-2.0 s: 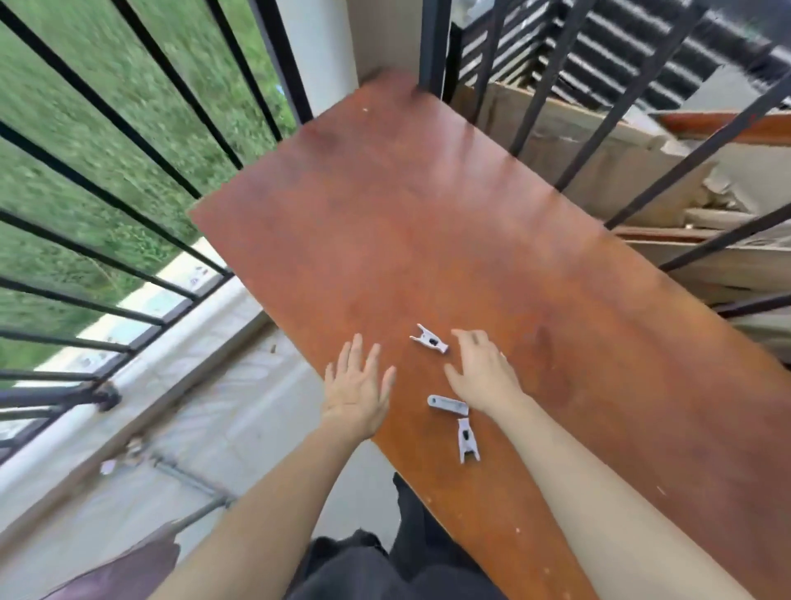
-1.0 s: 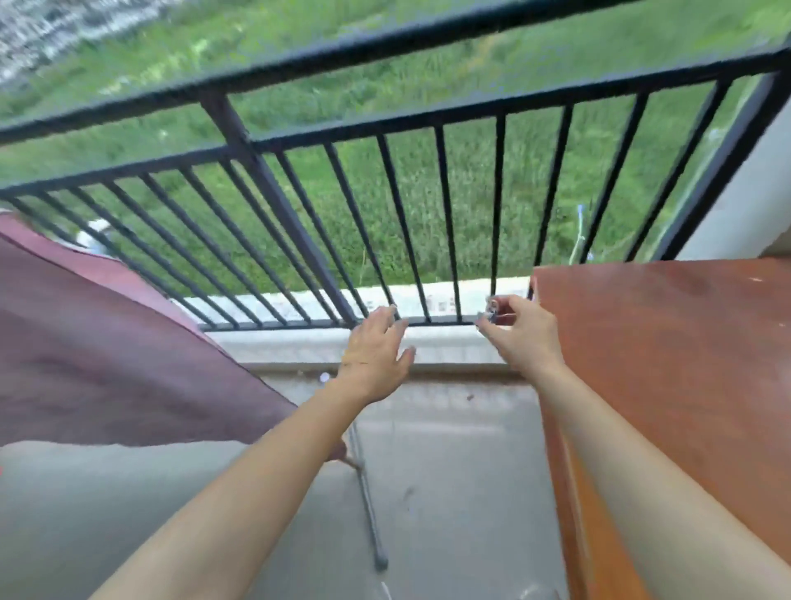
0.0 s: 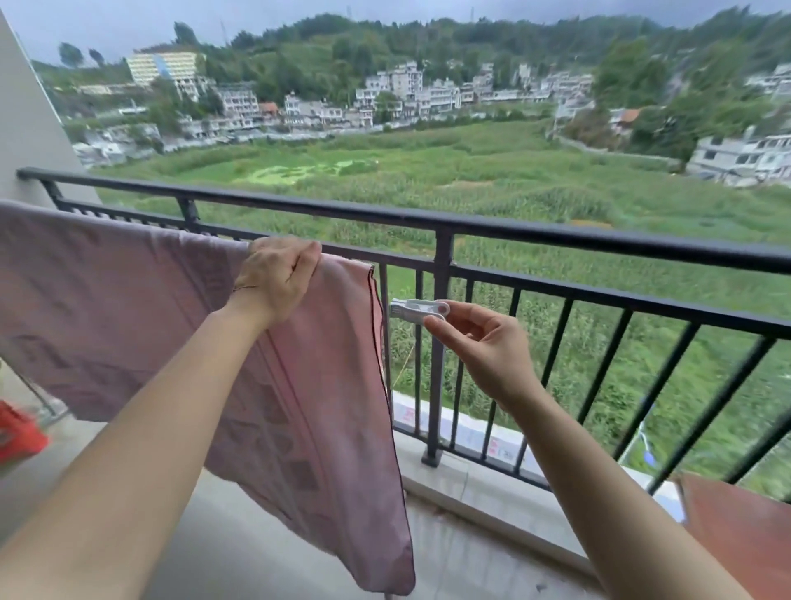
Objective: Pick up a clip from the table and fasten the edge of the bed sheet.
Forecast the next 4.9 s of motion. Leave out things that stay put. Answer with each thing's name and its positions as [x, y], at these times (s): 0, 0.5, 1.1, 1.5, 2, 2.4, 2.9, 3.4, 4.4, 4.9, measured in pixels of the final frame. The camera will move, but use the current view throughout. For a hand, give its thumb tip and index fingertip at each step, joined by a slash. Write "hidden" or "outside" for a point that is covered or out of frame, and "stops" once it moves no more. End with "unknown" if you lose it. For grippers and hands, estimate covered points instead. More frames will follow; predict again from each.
grey plastic clip: [418, 310] [435, 320] [434, 333] [416, 329] [390, 317] stops
grey plastic clip: outside outside outside outside outside outside outside outside outside [515, 483]
pink patterned bed sheet: [229, 365] [230, 377] [252, 382] [232, 389] [227, 383] [216, 383] [378, 414] stops
left hand: [313, 242]/[304, 272] [375, 320]/[387, 265] [387, 285]/[387, 286] [395, 288]/[399, 287] [408, 283]/[407, 283] [416, 248]/[403, 262] [694, 426]/[681, 378] outside outside [434, 461]/[446, 432]
right hand: [431, 325]/[434, 307] [448, 336]/[452, 311] [450, 350]/[452, 324] [436, 339]/[436, 329] [399, 323]/[401, 316] [453, 314]/[451, 305] outside outside outside [512, 493]/[515, 467]

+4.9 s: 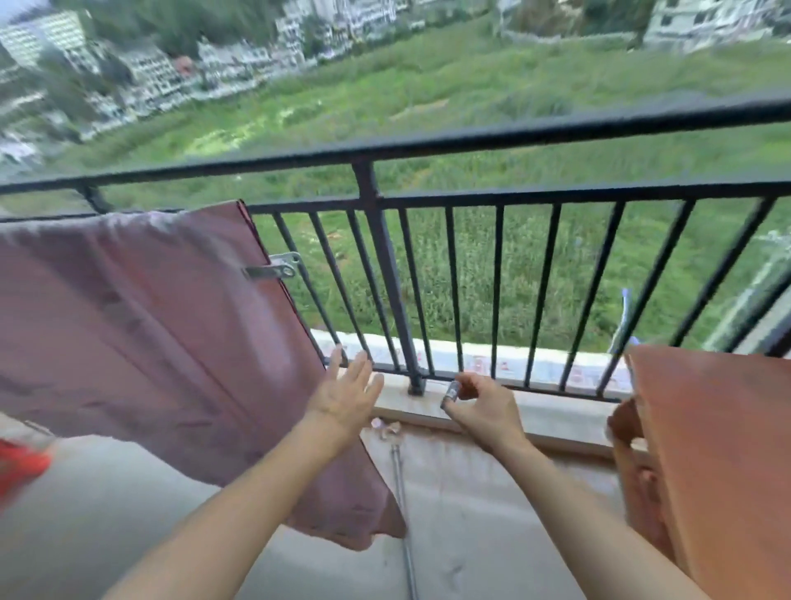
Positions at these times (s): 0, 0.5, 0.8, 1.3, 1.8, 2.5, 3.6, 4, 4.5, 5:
grey plastic clip: [451, 395] [417, 424] [416, 426] [412, 416] [421, 448] [396, 446] hidden hidden hidden [361, 423]
grey plastic clip: outside outside outside outside outside outside outside outside outside [696, 488]
pink patterned bed sheet: [161, 340] [166, 336] [186, 331] [197, 325] [230, 340] [240, 358] [200, 301] stops
left hand: [368, 393]/[379, 364] [319, 385]/[307, 396] [326, 379]/[336, 372] [332, 380]/[342, 374] [352, 412]/[359, 400] [348, 417]/[353, 419] [441, 390]/[440, 363] [717, 521]/[704, 460] outside [599, 481]/[581, 444]
right hand: [448, 404]/[451, 381] [421, 438]/[415, 420] [424, 436]/[416, 418] [424, 427]/[420, 413] [423, 457]/[426, 446] [403, 449]/[405, 447] [480, 426]/[499, 396] outside outside [694, 508]/[697, 492]

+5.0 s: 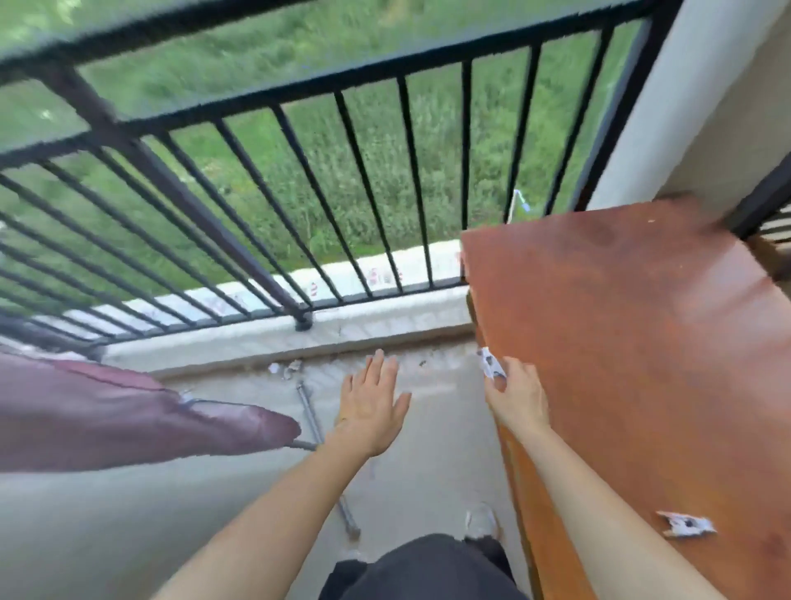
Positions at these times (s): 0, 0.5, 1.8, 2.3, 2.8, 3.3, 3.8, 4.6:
grey plastic clip: [492, 365] [28, 516] outside outside outside outside outside outside
pink patterned bed sheet: [105, 421] [105, 421] [105, 421] [105, 421] [105, 421] outside outside outside
left hand: [405, 390]/[393, 358] outside outside outside outside outside outside outside
right hand: [491, 383]/[497, 366] [48, 522]/[46, 502] outside outside outside outside outside outside

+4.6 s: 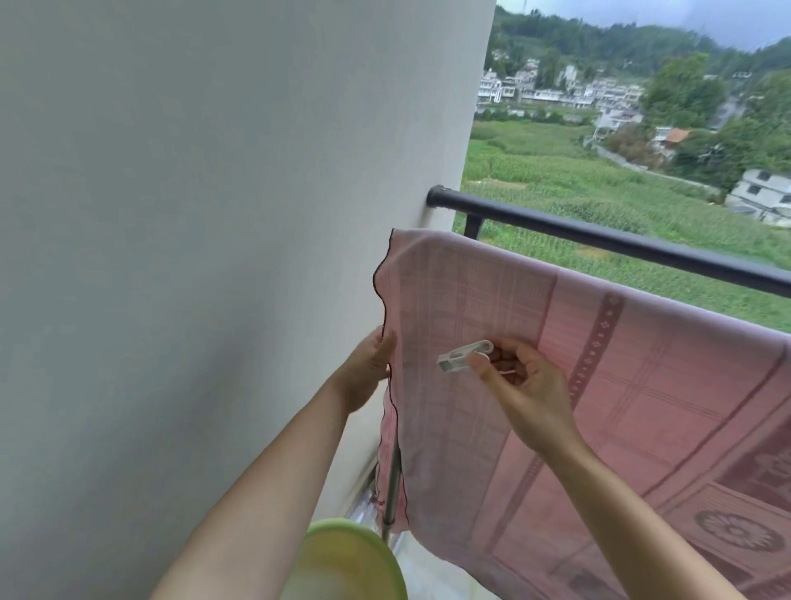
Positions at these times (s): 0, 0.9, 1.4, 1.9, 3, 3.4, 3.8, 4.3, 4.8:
grey plastic clip: [465, 356] [384, 228] [385, 219] [332, 222] [401, 288] [401, 288] [401, 288] hidden hidden
pink patterned bed sheet: [581, 433] [545, 430] [530, 406] [521, 394] [558, 409] outside stops
left hand: [405, 324]/[423, 339] [393, 326]/[400, 326] [386, 308]/[405, 314] [393, 310]/[400, 309] [402, 308]/[406, 307] [436, 335]/[412, 299] [780, 452]/[724, 369] unknown
right hand: [475, 358]/[481, 345] [385, 230]/[385, 217] [383, 217]/[387, 205] [329, 214]/[331, 207] [399, 225]/[404, 195] [518, 318]/[527, 263] outside unknown

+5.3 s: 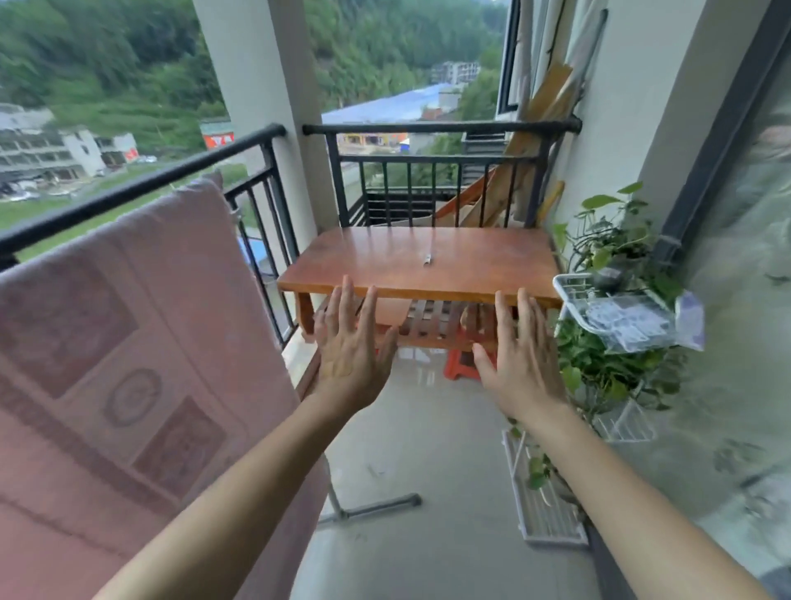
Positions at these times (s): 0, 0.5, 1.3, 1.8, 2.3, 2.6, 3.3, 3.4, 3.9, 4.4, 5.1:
grey plastic clip: [428, 260] [428, 260] [428, 260] [428, 264] [430, 267] [426, 271] [257, 211] [258, 210] [369, 372] outside hidden
left hand: [392, 329]/[370, 292] [397, 226]/[383, 208] [404, 239]/[394, 234] [410, 275]/[400, 276] [408, 275]/[399, 281] [397, 269]/[390, 275] [292, 206]/[262, 198] [306, 216]/[279, 211] [489, 395]/[553, 442] unknown
right hand: [479, 345]/[507, 293] [444, 238]/[455, 205] [437, 236]/[436, 224] [438, 268]/[426, 266] [437, 266]/[429, 266] [424, 271]/[424, 271] [263, 212]/[249, 203] [268, 213]/[252, 203] [385, 380]/[359, 373] unknown

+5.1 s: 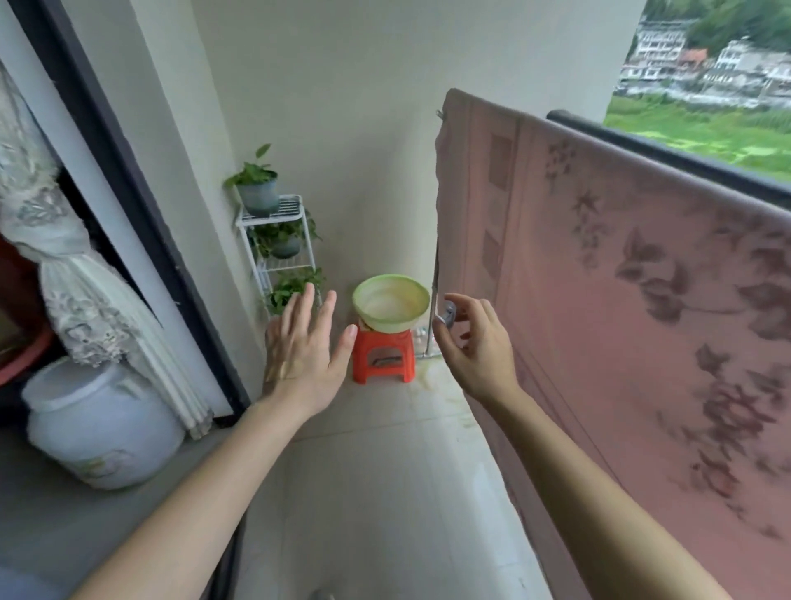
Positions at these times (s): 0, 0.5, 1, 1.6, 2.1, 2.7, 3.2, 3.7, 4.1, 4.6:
grey plastic clip: [447, 314] [409, 205] [446, 180] [454, 184] [452, 194] [455, 194] [450, 197] [445, 203] [442, 202] [421, 183]
pink patterned bed sheet: [618, 334] [618, 334] [618, 334] [618, 334] [507, 179] [497, 174] [490, 174] [498, 196] [493, 194] [488, 183]
left hand: [348, 325]/[329, 291] [344, 204]/[338, 191] [398, 176]/[394, 170] [435, 196]/[435, 194] [438, 207]/[435, 206] [443, 204]/[446, 197] [435, 196]/[431, 196] [435, 220]/[429, 226] [439, 216]/[437, 215] [426, 214]/[427, 219]
right hand: [437, 323]/[445, 300] [399, 206]/[407, 195] [439, 177]/[446, 171] [448, 181]/[453, 175] [447, 190]/[453, 187] [451, 188]/[458, 185] [446, 191]/[452, 188] [441, 199]/[446, 193] [438, 199]/[443, 193] [417, 179]/[420, 175]

